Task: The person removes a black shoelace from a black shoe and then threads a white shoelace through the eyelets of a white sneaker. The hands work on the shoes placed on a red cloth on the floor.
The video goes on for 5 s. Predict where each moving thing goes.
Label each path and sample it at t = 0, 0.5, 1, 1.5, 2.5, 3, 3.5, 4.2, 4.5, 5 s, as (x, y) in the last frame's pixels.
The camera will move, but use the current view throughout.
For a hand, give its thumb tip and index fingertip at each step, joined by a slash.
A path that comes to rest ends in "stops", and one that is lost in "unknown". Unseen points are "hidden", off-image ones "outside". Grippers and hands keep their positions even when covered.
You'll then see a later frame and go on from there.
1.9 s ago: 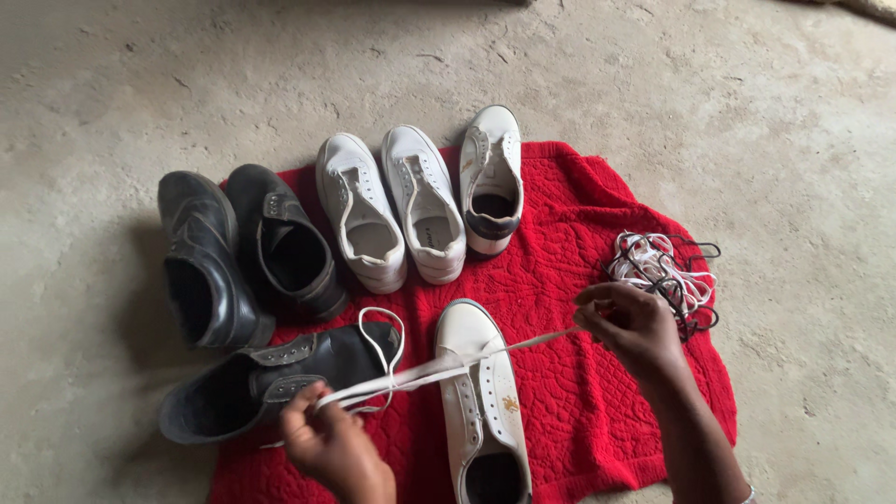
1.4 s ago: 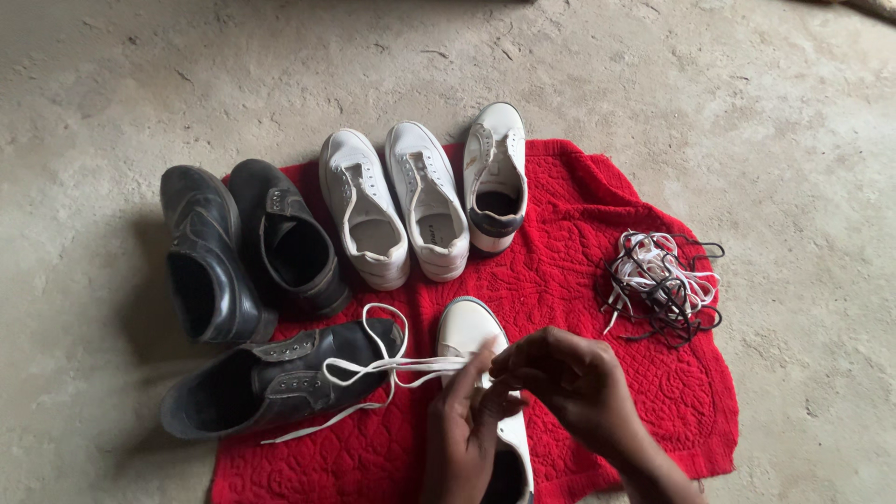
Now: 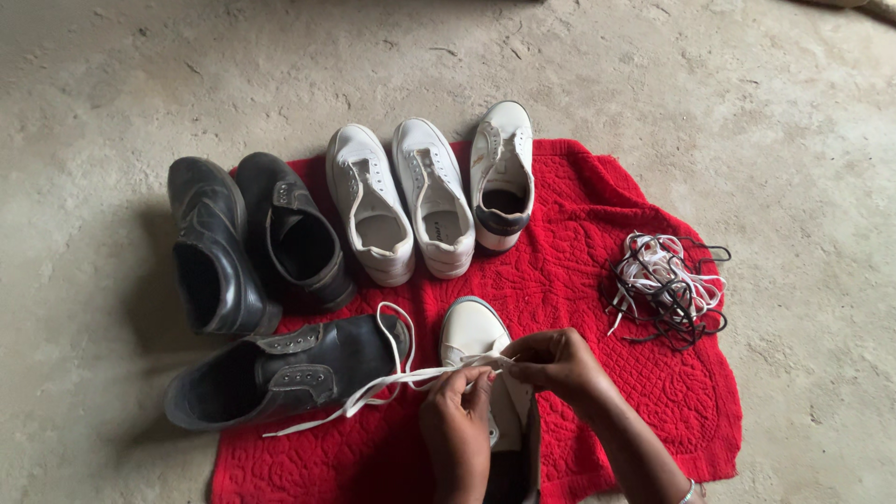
white shoelace: (403, 375) (403, 373) (405, 376) (416, 376) (427, 367) (509, 360) (481, 357) stops
left hand: (487, 373)/(484, 369) (484, 365)/(476, 367) (490, 362)/(483, 364) (486, 410)/(476, 361) (504, 381)/(416, 354) (485, 392)/(436, 357) (456, 378)/(446, 380) (456, 384)/(449, 374) (468, 393)/(454, 381) (466, 391)/(451, 376)
right hand: (510, 369)/(504, 363) (506, 369)/(500, 363) (506, 364)/(500, 364) (543, 323)/(542, 322) (507, 370)/(508, 362) (609, 310)/(609, 298) (510, 366)/(513, 359) (548, 322)/(535, 300) (518, 341)/(514, 329) (503, 354)/(500, 339)

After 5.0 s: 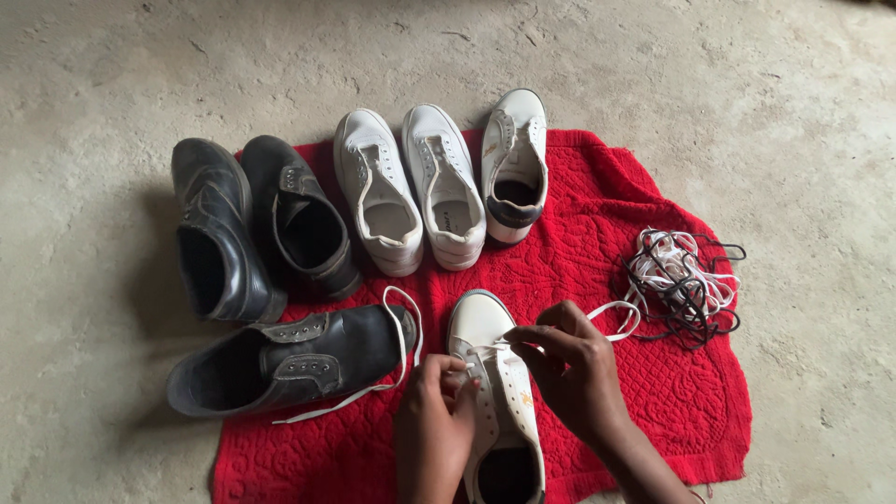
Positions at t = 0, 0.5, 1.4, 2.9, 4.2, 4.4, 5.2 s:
white shoelace: (494, 350) (490, 351) (412, 331) (412, 341) (420, 343) (397, 388) (427, 367)
left hand: (475, 385)/(459, 370) (485, 378)/(481, 362) (291, 376)/(277, 385) (493, 398)/(466, 366) (407, 357)/(413, 354) (215, 414)/(227, 402) (422, 367)/(424, 355)
right hand: (514, 350)/(512, 334) (502, 366)/(495, 347) (530, 347)/(525, 314) (498, 380)/(499, 371) (480, 397)/(473, 359) (485, 399)/(472, 354) (479, 406)/(471, 344)

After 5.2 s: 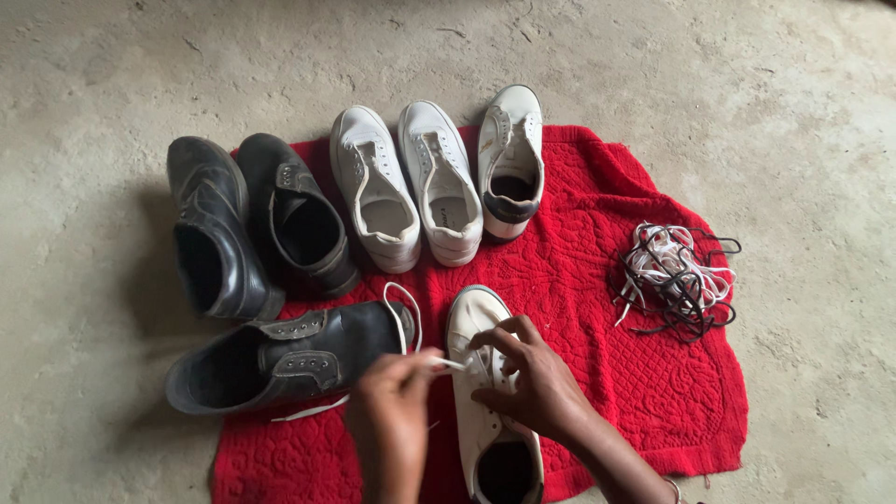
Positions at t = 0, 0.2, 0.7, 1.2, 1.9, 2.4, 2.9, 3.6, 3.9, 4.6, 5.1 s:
white shoelace: (427, 361) (389, 365) (378, 365) (398, 381) (397, 383) (409, 375) (495, 373) (438, 354) (424, 367) (407, 370) (403, 368)
left hand: (422, 362)/(424, 350) (311, 356)/(305, 348) (459, 379)/(463, 361) (307, 366)/(319, 353) (459, 374)/(451, 383) (471, 357)/(481, 346) (484, 373)/(478, 385) (468, 356)/(462, 325) (500, 356)/(502, 347) (487, 376)/(487, 369) (486, 368)/(489, 364)
right hand: (479, 400)/(470, 338) (478, 400)/(475, 328) (480, 402)/(501, 300) (484, 400)/(503, 300) (481, 398)/(495, 306) (495, 349)/(494, 321) (689, 266)/(675, 266) (546, 332)/(571, 302) (503, 368)/(521, 329) (493, 417)/(492, 335) (504, 369)/(512, 356)

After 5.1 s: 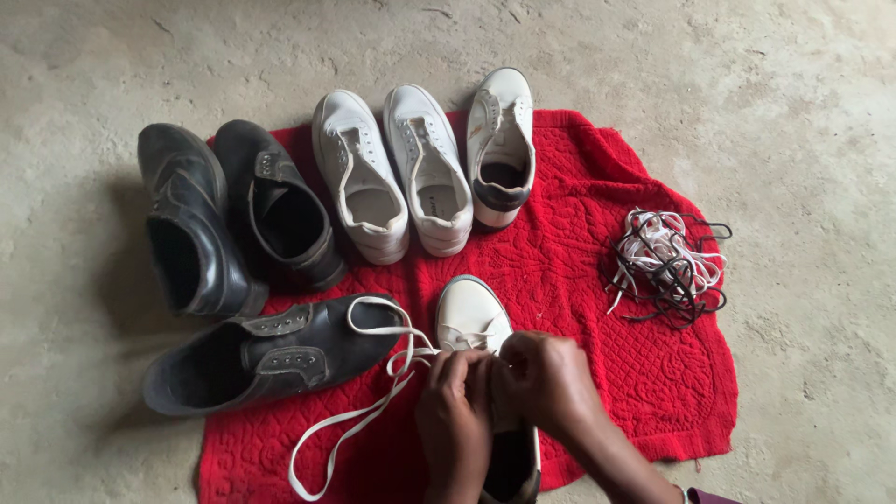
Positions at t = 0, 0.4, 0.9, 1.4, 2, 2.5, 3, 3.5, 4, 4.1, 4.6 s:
white shoelace: (395, 364) (397, 361) (399, 363) (500, 354) (478, 359) (486, 363) (480, 339) (462, 343) (470, 341) stops
left hand: (481, 363)/(483, 358) (492, 373)/(487, 371) (482, 364)/(482, 358) (494, 372)/(454, 328) (494, 386)/(423, 333) (462, 378)/(438, 368) (438, 364)/(427, 371) (528, 385)/(498, 318) (575, 434)/(575, 434) (573, 439)/(572, 439) (507, 402)/(455, 340)
right hand: (498, 363)/(507, 350) (510, 362)/(501, 342) (506, 350)/(498, 349) (680, 266)/(675, 260) (550, 337)/(538, 324) (522, 367)/(513, 331) (549, 333)/(550, 324) (581, 310)/(567, 297) (736, 257)/(738, 227) (741, 254)/(753, 226) (561, 301)/(539, 293)

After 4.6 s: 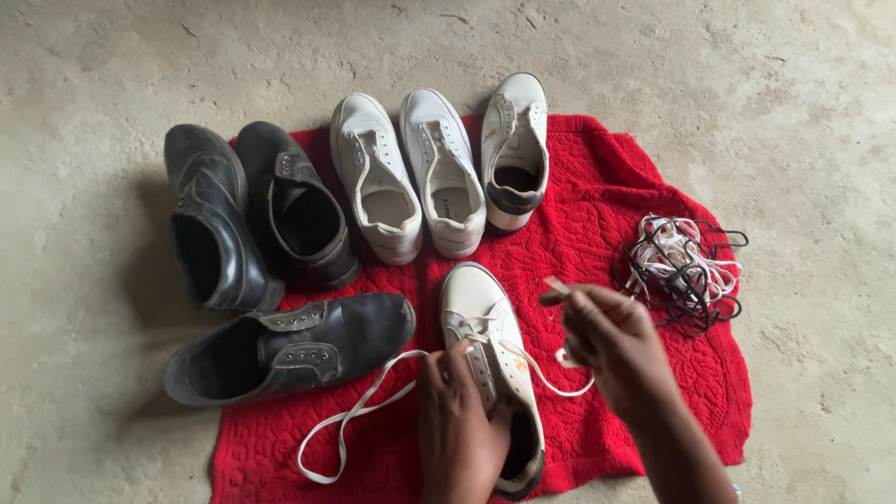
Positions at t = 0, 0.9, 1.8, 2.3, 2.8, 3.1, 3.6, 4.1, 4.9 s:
white shoelace: (482, 340) (466, 348) (427, 355) (394, 366) (382, 371) (353, 403) (431, 372) (416, 364) (463, 342)
left hand: (513, 399)/(462, 337) (456, 383)/(458, 356) (381, 346)/(389, 347) (458, 367)/(459, 343) (305, 388)/(302, 362) (420, 381)/(422, 352) (419, 378)/(416, 377) (434, 356)/(430, 349) (531, 390)/(520, 403)
right hand: (567, 299)/(546, 292) (485, 366)/(479, 350) (480, 375)/(470, 342) (479, 383)/(475, 333) (484, 392)/(472, 331) (484, 391)/(472, 332) (481, 393)/(469, 331) (480, 394)/(473, 335) (582, 300)/(566, 278)

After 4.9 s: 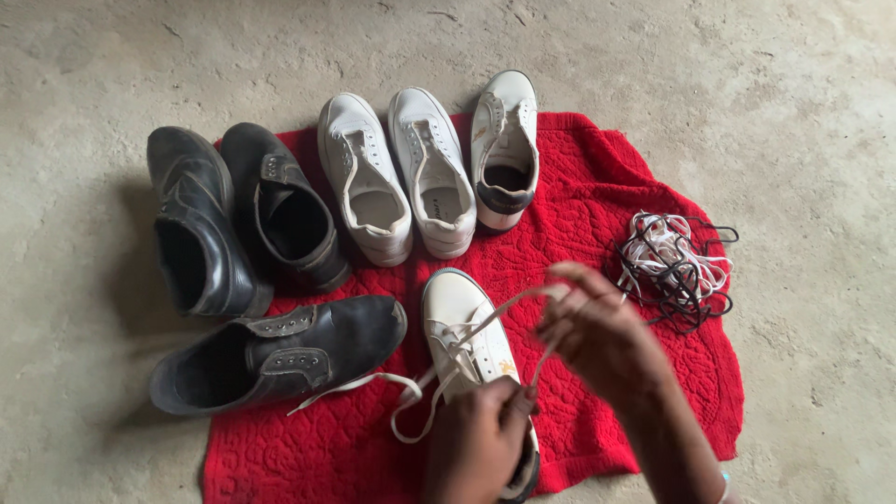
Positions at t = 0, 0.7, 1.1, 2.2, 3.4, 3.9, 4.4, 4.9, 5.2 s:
white shoelace: (459, 343) (459, 327) (415, 343) (384, 367) (387, 367) (511, 349) (516, 348) (499, 345) (498, 352)
left hand: (527, 390)/(517, 404) (442, 352)/(429, 321) (474, 353)/(476, 345) (480, 360)/(483, 346) (488, 366)/(461, 335) (495, 372)/(438, 325) (497, 383)/(431, 318) (486, 380)/(445, 336) (502, 388)/(449, 318)
right hand: (577, 300)/(562, 278) (558, 321)/(571, 273) (502, 364)/(511, 320) (496, 364)/(497, 349) (505, 347)/(504, 342) (621, 286)/(621, 272) (670, 269)/(668, 271) (523, 346)/(507, 319) (518, 363)/(512, 352)

